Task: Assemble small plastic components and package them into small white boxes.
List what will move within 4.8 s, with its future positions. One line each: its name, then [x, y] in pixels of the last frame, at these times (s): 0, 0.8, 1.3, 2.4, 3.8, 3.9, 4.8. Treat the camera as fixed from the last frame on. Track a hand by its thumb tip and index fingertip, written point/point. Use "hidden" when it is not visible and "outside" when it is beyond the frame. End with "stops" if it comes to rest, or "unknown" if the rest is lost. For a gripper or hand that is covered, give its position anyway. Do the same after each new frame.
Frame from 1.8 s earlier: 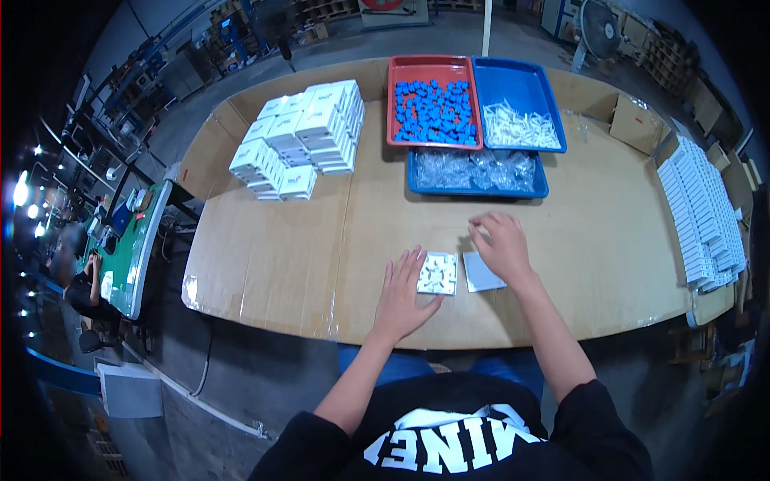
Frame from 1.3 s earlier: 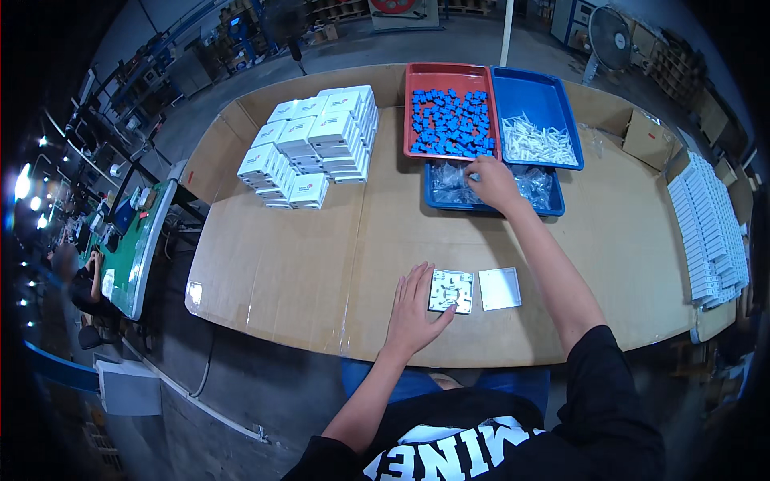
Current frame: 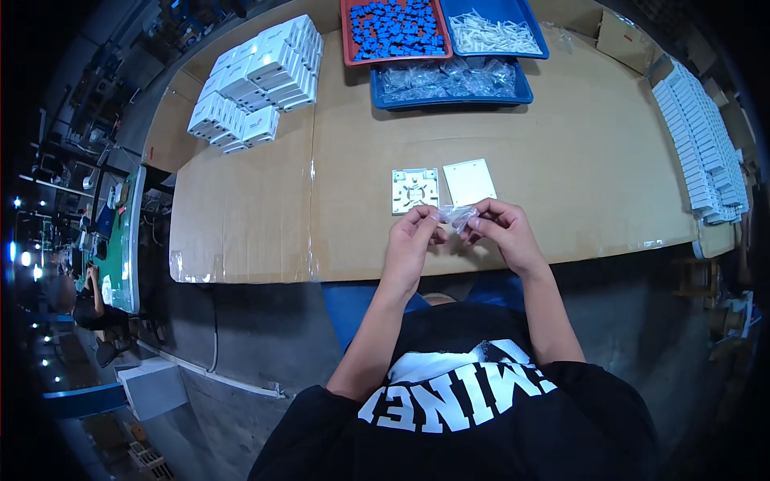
small clear zip bag: [456, 216] [454, 223] [450, 228] [461, 256] [446, 238] [447, 238] [458, 246]
left hand: [433, 213]/[440, 214] [435, 214]/[437, 215] [423, 210]/[410, 205] [462, 236]/[478, 244] [433, 219]/[462, 227] [434, 218]/[465, 226] [452, 226]/[483, 232]
right hand: [473, 219]/[467, 219] [472, 224]/[466, 222] [469, 224]/[465, 224] [476, 235]/[466, 240] [510, 41]/[508, 46] [507, 32]/[509, 35] [489, 26]/[505, 22]

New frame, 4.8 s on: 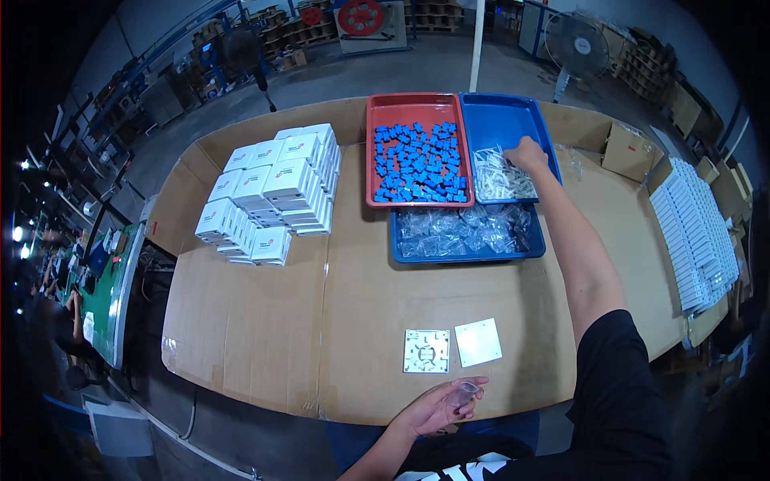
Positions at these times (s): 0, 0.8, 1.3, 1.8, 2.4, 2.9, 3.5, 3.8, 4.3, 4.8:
thin white plastic sleeve: hidden [511, 138] [502, 315] [480, 379] hidden hidden hidden hidden hidden hidden
thin white plastic sleeve: hidden hidden hidden hidden hidden hidden hidden hidden [501, 132] [506, 329]
left hand: [459, 379]/[485, 381] [454, 376]/[482, 385] [458, 371]/[485, 376] [457, 371]/[483, 376] [458, 373]/[480, 373] [452, 381]/[467, 385] [456, 374]/[484, 378] stops
right hand: [507, 156]/[522, 149] [508, 137]/[508, 140] [512, 313]/[508, 307] [492, 371]/[493, 364] [470, 384]/[466, 385] [455, 409]/[456, 406] [507, 166]/[506, 162] [495, 159]/[492, 153] [502, 131]/[500, 128] [514, 327]/[515, 320]

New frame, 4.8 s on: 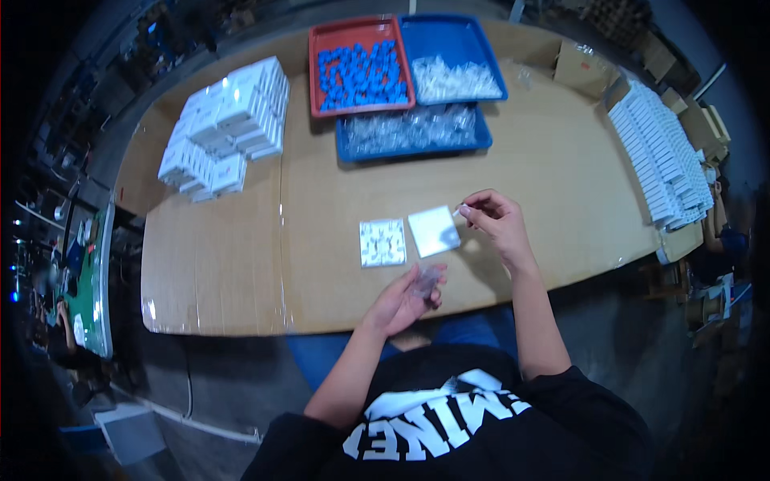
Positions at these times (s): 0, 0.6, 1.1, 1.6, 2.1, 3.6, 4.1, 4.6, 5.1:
small clear zip bag: [426, 281] [425, 284] [426, 287] [424, 307] [425, 292] [429, 289] [426, 284] [434, 287] [423, 285]
thin white plastic sleeve: [456, 213] [430, 273] hidden hidden hidden hidden hidden hidden hidden
thin white plastic sleeve: hidden hidden hidden hidden hidden hidden hidden [458, 62] [463, 86]
left hand: [412, 264]/[442, 268] [415, 266]/[439, 267] [418, 267]/[439, 269] [427, 286]/[445, 291] [415, 276]/[436, 281] [417, 273]/[446, 277] [414, 272]/[442, 274] [424, 272]/[451, 274] [410, 272]/[437, 272]
right hand: [464, 210]/[465, 204] [440, 272]/[441, 268] [435, 274]/[430, 279] [435, 317]/[430, 318] [456, 249]/[447, 247] [456, 74]/[462, 71] [460, 73]/[461, 74] [458, 61]/[460, 62] [469, 84]/[460, 75]

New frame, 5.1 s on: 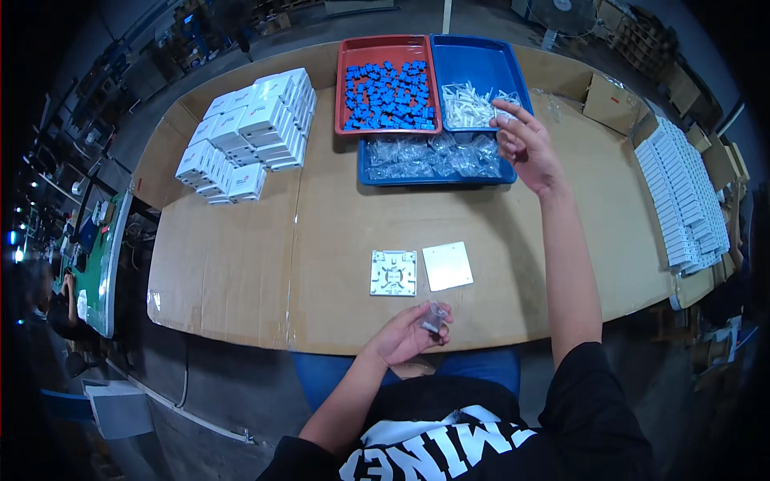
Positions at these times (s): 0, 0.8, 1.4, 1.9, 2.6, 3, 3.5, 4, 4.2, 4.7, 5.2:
thin white plastic sleeve: [496, 119] [446, 305] hidden hidden hidden hidden hidden hidden hidden hidden hidden
thin white plastic sleeve: hidden hidden hidden hidden hidden [513, 78] [508, 124] [454, 286] [446, 295] hidden hidden
right hand: [503, 118]/[494, 107] [456, 304]/[455, 296] [441, 316]/[444, 323] [442, 308]/[436, 306] [496, 96]/[494, 93] [508, 83]/[513, 84] [518, 128]/[514, 124] [463, 283]/[464, 275] [456, 292]/[455, 284] [447, 308]/[441, 309] [435, 316]/[434, 322]

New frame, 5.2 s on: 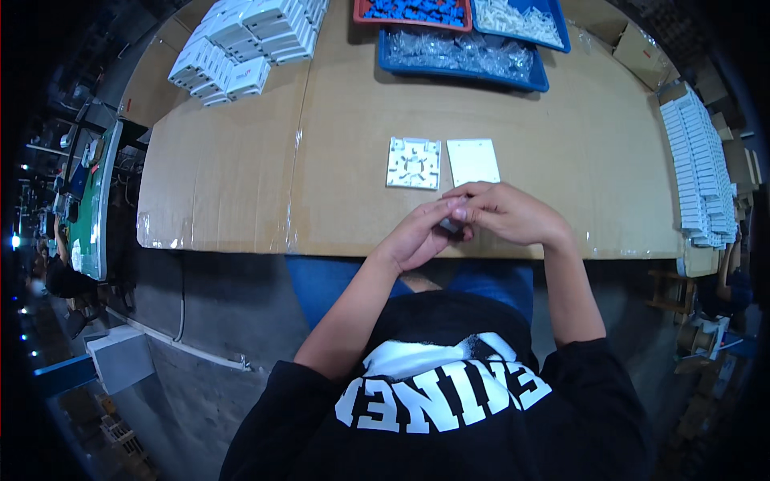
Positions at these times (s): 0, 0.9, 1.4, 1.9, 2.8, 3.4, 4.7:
small clear zip bag: [451, 222] [457, 217] [464, 211] [458, 178] [460, 221] [468, 222] [460, 212]
thin white plastic sleeve: hidden [516, 13] outside [527, 119] [466, 208] hidden hidden
left hand: [451, 199]/[472, 204] [450, 202]/[475, 206] [463, 206]/[478, 203] [444, 160]/[467, 155] [453, 199]/[474, 205] [466, 205]/[482, 209] [463, 206]/[456, 190]
right hand: [460, 214]/[457, 223] [517, 16]/[520, 11] [547, 7]/[548, 2] [539, 133]/[535, 127] [479, 209]/[475, 202] [490, 222]/[488, 214] [476, 210]/[473, 203]

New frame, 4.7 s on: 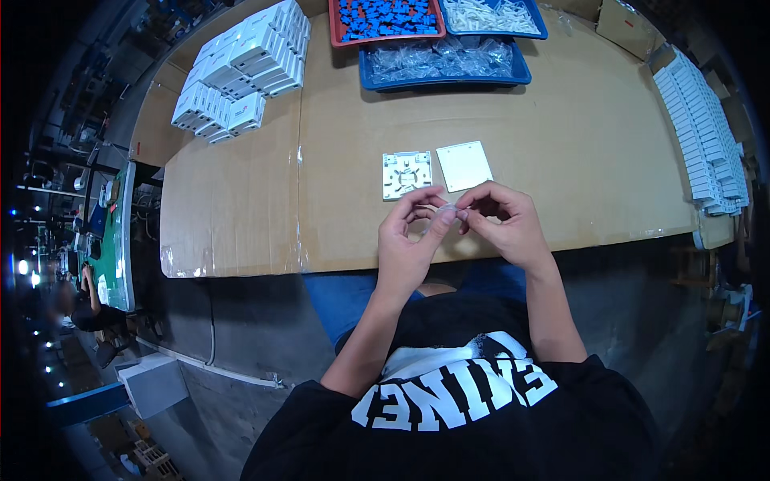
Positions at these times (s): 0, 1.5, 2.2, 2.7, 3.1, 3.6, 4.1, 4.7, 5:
small clear zip bag: [449, 216] [437, 218] [422, 222] [421, 234] [417, 254] [419, 224] [419, 223] [419, 221] [414, 215]
left hand: [451, 211]/[443, 196] [448, 218]/[444, 193] [415, 218]/[411, 203] [398, 228]/[405, 212] [387, 243]/[396, 225] [404, 222]/[405, 208] [408, 216]/[408, 205] [394, 199]/[407, 202] [367, 187]/[401, 182]
right hand: [464, 213]/[460, 206] [459, 223]/[469, 220] [438, 213]/[439, 207] [438, 224]/[440, 217] [432, 237]/[437, 227] [424, 218]/[428, 210] [423, 217]/[422, 209] [437, 208]/[441, 204] [432, 209]/[432, 201]

